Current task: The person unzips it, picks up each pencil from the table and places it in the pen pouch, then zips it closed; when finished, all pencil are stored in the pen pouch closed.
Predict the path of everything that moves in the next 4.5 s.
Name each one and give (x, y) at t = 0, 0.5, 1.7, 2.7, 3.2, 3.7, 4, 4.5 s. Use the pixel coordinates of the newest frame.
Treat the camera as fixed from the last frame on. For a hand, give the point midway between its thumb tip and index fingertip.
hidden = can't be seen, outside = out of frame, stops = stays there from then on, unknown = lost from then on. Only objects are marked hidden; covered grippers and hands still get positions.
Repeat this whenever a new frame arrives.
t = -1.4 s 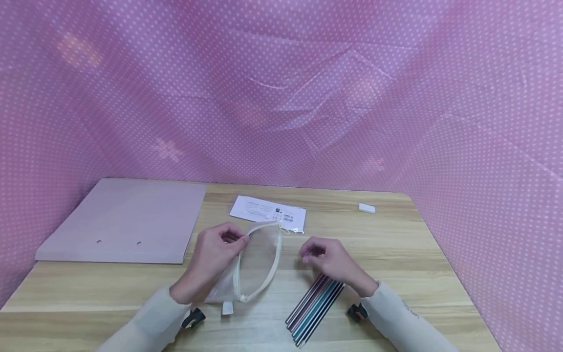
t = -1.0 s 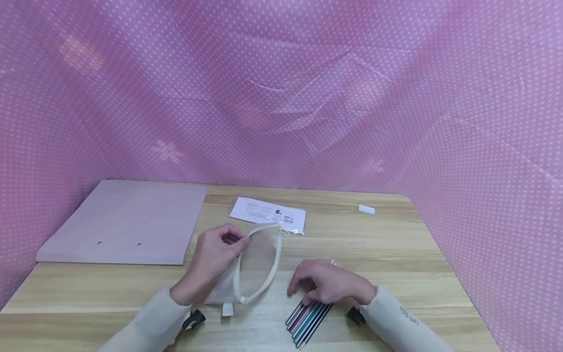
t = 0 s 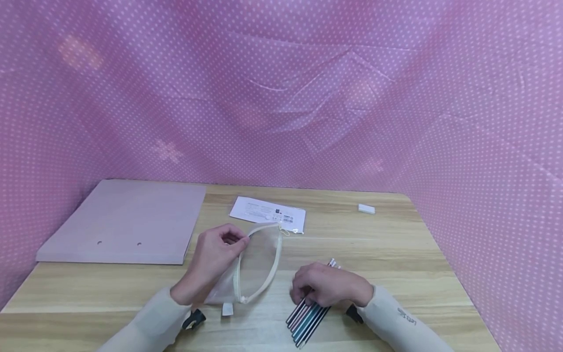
red striped pencil: (304, 307) (307, 303) (305, 240) (279, 238) (262, 249) (254, 252) (252, 253) (246, 241)
right hand: (300, 298) (303, 296) (313, 220) (291, 225) (269, 239) (256, 247) (257, 249) (264, 245)

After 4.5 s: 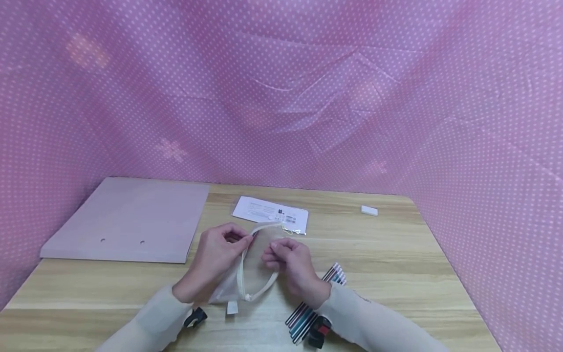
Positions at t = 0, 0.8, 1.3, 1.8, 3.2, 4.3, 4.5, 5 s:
black striped pencil: (296, 311) (296, 311) (296, 311) (296, 311) (305, 278) (309, 238) (294, 240) (267, 250)
right hand: (267, 244) (310, 228) (305, 240) (292, 297) (290, 275) (316, 221) (304, 226) (277, 237)

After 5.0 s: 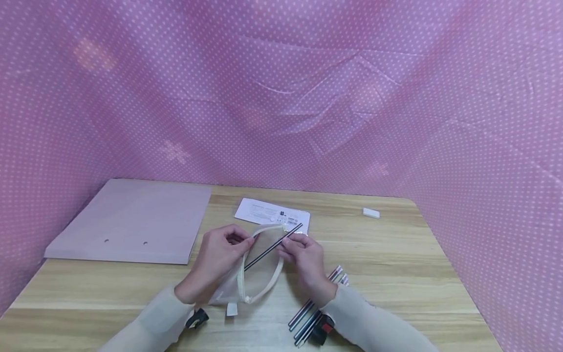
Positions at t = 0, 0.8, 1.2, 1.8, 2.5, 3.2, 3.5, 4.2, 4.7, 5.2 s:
black striped pencil: (272, 247) (257, 254) (259, 256) (257, 254) (252, 244) stops
red striped pencil: (303, 311) (303, 311) (303, 311) (303, 311) (303, 311) (303, 311) (303, 311) (307, 310) (304, 305) (303, 257)
right hand: (280, 239) (260, 249) (259, 252) (271, 249) (299, 237) (295, 281) (296, 297) (301, 303) (298, 302) (294, 253)

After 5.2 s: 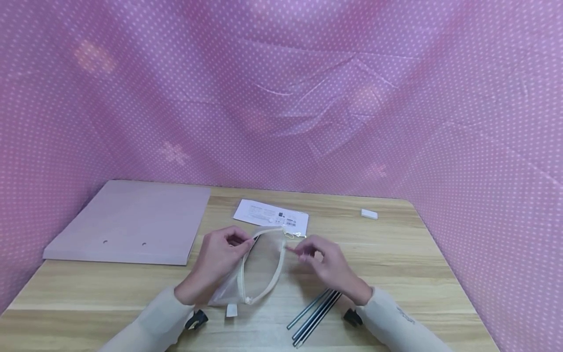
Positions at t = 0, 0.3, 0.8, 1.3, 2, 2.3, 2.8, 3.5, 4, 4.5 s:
red striped pencil: (304, 254) (317, 236) (312, 225) (309, 228) (269, 241) (261, 248) (256, 251) (247, 243) stops
right hand: (294, 255) (313, 225) (320, 214) (322, 215) (283, 233) (272, 241) (261, 248) (263, 243) (266, 243) (284, 237)

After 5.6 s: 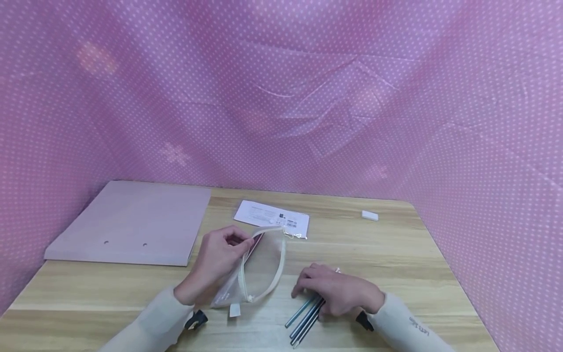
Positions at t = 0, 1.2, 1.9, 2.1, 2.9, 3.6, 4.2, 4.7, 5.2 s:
teal striped pencil: (303, 309) (307, 288) (322, 230) (330, 223) (303, 230) (275, 250) (264, 255) (262, 256) (255, 255)
right hand: (304, 303) (305, 285) (317, 227) (328, 217) (306, 225) (275, 246) (259, 254) (255, 260) (257, 256)

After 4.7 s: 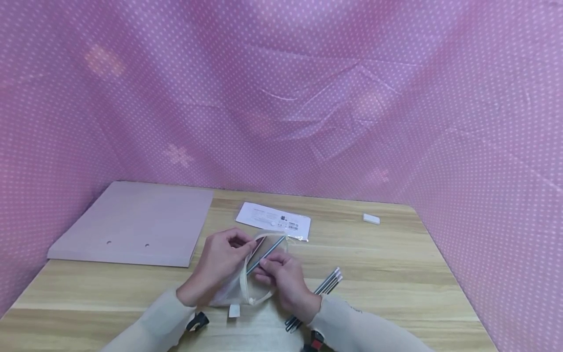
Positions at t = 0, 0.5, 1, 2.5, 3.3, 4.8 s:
teal striped pencil: (263, 257) (256, 256) (255, 255) (256, 255) (256, 255) (252, 246)
dark green striped pencil: (291, 318) (291, 318) (291, 318) (291, 318) (306, 307) (325, 219)
right hand: (256, 261) (258, 257) (263, 253) (298, 300) (307, 300) (330, 217)

